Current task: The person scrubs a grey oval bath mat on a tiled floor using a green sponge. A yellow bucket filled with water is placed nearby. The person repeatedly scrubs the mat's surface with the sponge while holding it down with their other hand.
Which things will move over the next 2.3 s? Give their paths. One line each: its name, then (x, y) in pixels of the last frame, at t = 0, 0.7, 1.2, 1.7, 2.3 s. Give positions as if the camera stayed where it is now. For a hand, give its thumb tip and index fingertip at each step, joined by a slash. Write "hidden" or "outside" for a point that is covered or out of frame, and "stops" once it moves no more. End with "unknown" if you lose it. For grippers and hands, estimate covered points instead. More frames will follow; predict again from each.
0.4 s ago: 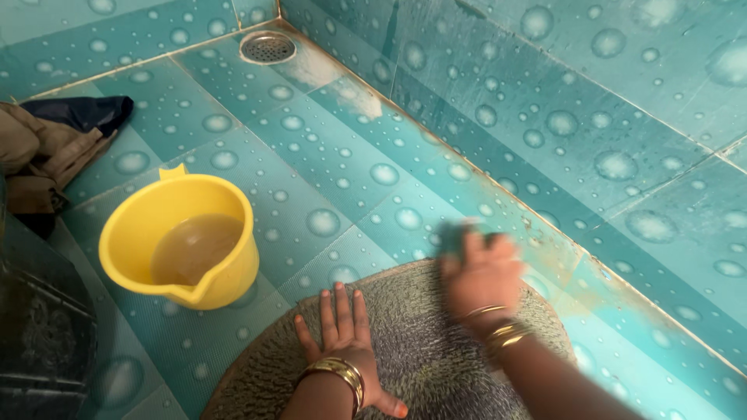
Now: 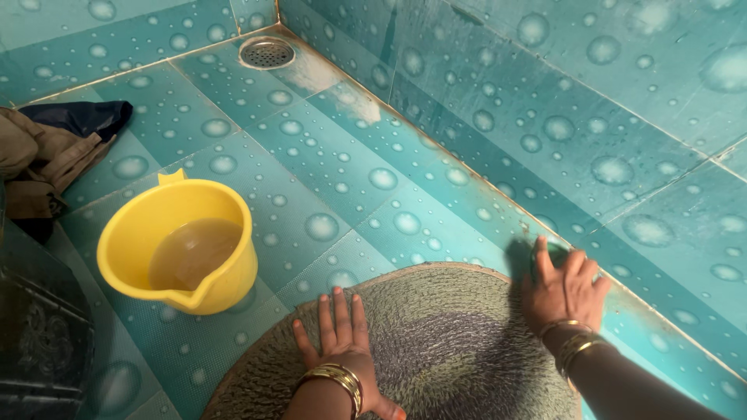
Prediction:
green sponge: (549, 259) (491, 253) (428, 236) (510, 249) (511, 249)
grey oval bath mat: (403, 352) (417, 354) (432, 357) (420, 351) (424, 349)
left hand: outside/(351, 298) (427, 393)/(407, 277) (383, 381)/(313, 279) (373, 391)/(311, 282) (376, 387)/(313, 282)
right hand: (514, 270)/(537, 236) (470, 270)/(491, 233) (407, 252)/(432, 226) (476, 260)/(492, 229) (481, 258)/(495, 230)

